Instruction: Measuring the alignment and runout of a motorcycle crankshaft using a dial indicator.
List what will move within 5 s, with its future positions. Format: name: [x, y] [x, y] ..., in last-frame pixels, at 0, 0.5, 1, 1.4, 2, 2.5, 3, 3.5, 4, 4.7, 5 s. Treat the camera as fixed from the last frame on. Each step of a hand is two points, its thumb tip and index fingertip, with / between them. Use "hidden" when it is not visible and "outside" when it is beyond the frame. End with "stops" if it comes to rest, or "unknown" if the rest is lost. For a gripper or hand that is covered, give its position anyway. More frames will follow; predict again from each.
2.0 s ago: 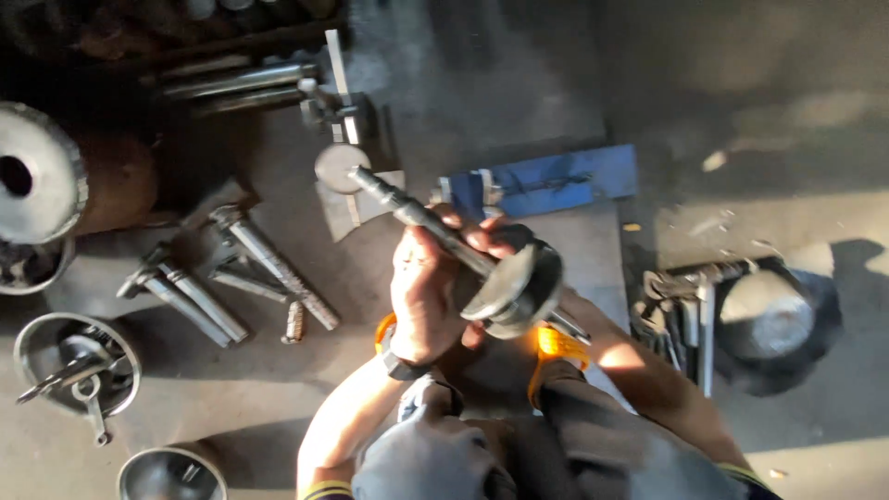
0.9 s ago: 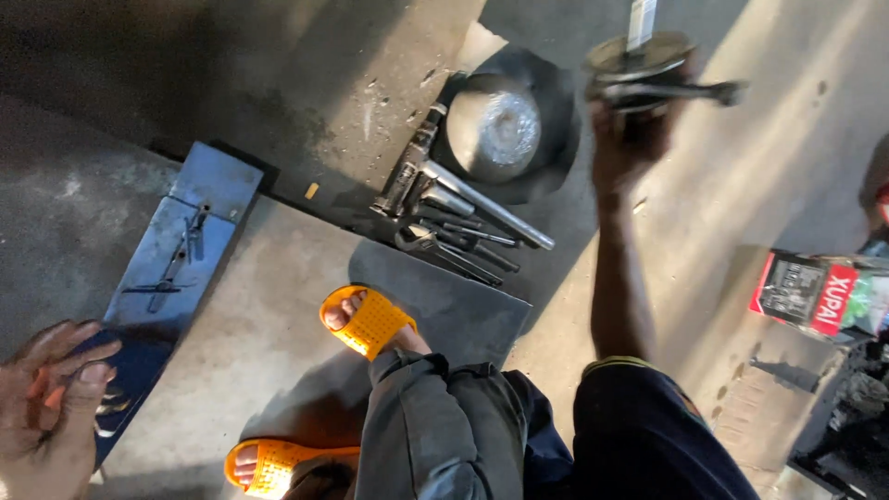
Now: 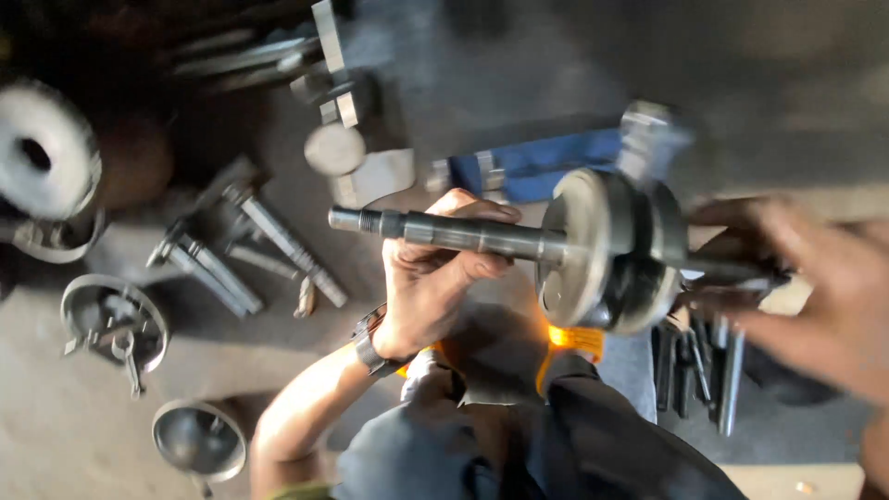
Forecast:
steel crankshaft with connecting rod: [608, 251] [464, 204] [470, 193] [488, 195] [496, 198] stops
left hand: [507, 254]/[507, 244] [404, 230]/[401, 209] [416, 213]/[417, 199] [425, 247]/[425, 228] [444, 281]/[456, 267] [441, 276]/[453, 264] stops
right hand: [684, 308]/[696, 217] [534, 206]/[528, 184] [530, 201]/[526, 176] [552, 168]/[551, 202] [559, 204]/[556, 182] [553, 192]/[547, 197] [557, 193]/[550, 196] [572, 176]/[586, 206] [563, 202]/[554, 169] [567, 207]/[558, 169] [571, 178]/[564, 193]

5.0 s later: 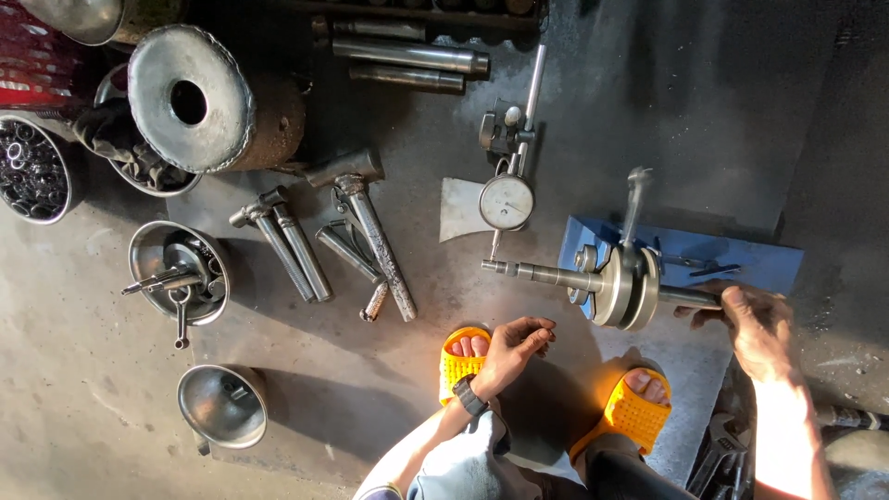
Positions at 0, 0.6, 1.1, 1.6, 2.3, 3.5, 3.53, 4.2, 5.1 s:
steel crankshaft with connecting rod: [626, 286] [626, 288] [626, 287] [626, 287] [627, 287] [624, 296] [628, 302] [328, 461] [311, 392]
left hand: [545, 336]/[555, 327] [544, 336]/[555, 326] [544, 335]/[555, 327] [544, 336]/[555, 327] [544, 336]/[556, 327] [550, 286]/[554, 291] [550, 295]/[555, 295] [299, 495]/[294, 473] [302, 424]/[305, 405]
right hand: [727, 298]/[705, 305] [725, 301]/[701, 282] [700, 315]/[698, 293] [718, 297]/[707, 307] [719, 297]/[694, 290] [708, 299]/[702, 319] [719, 306]/[713, 326] [368, 435]/[351, 423] [360, 327]/[343, 315]

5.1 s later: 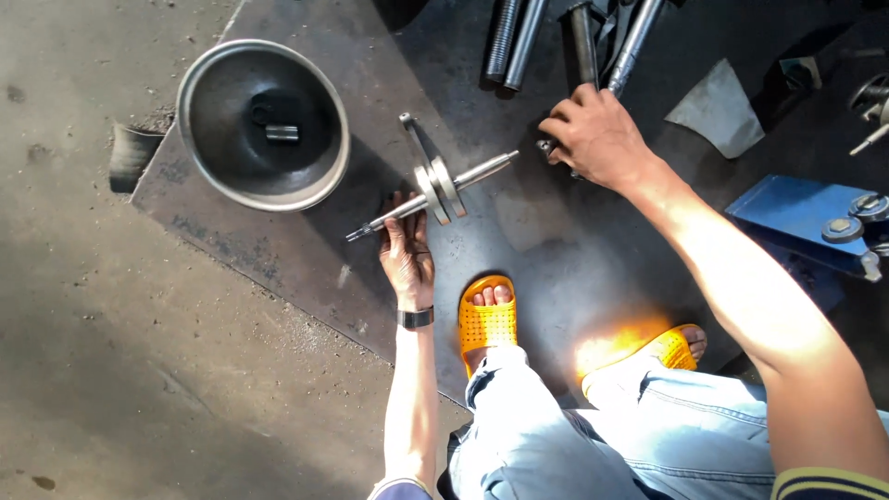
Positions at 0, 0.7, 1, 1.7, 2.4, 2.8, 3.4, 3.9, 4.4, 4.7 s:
steel crankshaft with connecting rod: [439, 190] [442, 199] [442, 199] [442, 199] [442, 199] [442, 199] [456, 208] [576, 233] outside outside
short worn metal punch: [551, 149] [509, 228] [439, 256] [436, 188] [457, 183] [491, 139] [542, 69] stops
dark steel bar with flared end: [583, 44] [583, 44] [583, 44] [541, 159] [589, 105] [614, 77] [571, 41] stops
left hand: [391, 222]/[391, 203] [517, 229]/[523, 222] [438, 262]/[447, 247] [443, 205]/[437, 185] [447, 207]/[430, 187] [493, 168]/[479, 143] [408, 235]/[414, 237] [505, 249]/[507, 215] outside outside
right hand: [553, 153]/[547, 126] [553, 170]/[548, 163] [579, 93]/[602, 70] [557, 186]/[535, 201] [513, 231]/[517, 235] [584, 113]/[593, 147] [500, 203]/[487, 182] [641, 237]/[640, 225] outside outside

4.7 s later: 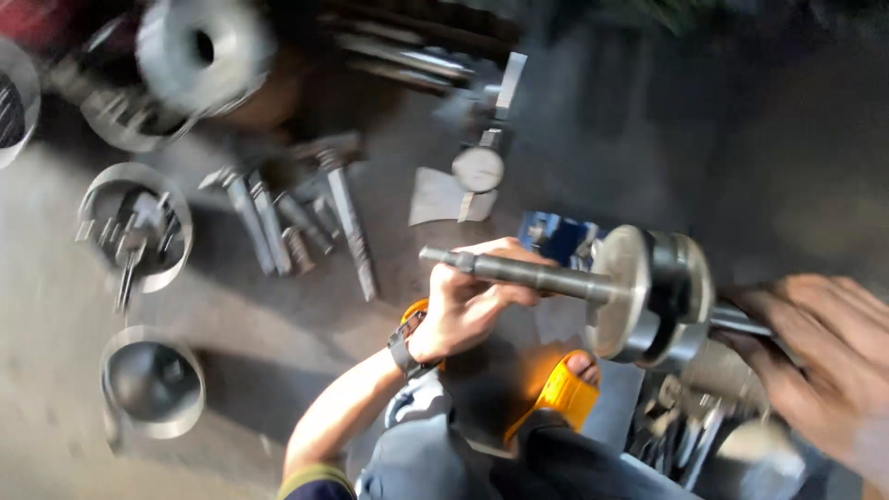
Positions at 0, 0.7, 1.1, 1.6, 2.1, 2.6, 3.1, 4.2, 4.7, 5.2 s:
steel crankshaft with connecting rod: [650, 297] [587, 259] [573, 253] [570, 252] [571, 266] stops
left hand: [530, 287]/[539, 287] [522, 257]/[529, 256] [519, 248]/[521, 258] [516, 254]/[519, 251] [507, 308]/[515, 302] [505, 306]/[514, 300] [503, 306]/[513, 300] [479, 264]/[484, 267] [472, 155]/[465, 93] [481, 150]/[469, 95]
right hand: [723, 323]/[731, 296] [626, 275]/[632, 262] [608, 271]/[614, 258] [621, 276]/[629, 246] [634, 272]/[624, 287] [633, 290]/[631, 263] [626, 288]/[624, 274] [621, 295]/[630, 263] [650, 271]/[634, 257] [642, 267]/[623, 282]

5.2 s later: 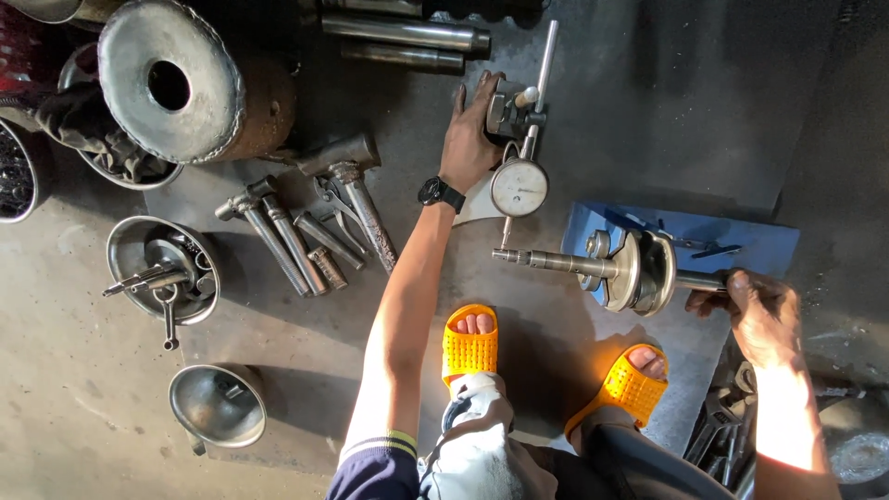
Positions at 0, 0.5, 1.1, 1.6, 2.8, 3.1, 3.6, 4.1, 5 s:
right hand: [735, 281]/[707, 294] [718, 282]/[701, 298] [710, 301]/[710, 274] [716, 293]/[706, 285] [707, 309]/[711, 259] [738, 286]/[710, 298] [712, 297]/[709, 280] [742, 285]/[711, 290] [708, 306]/[713, 269]

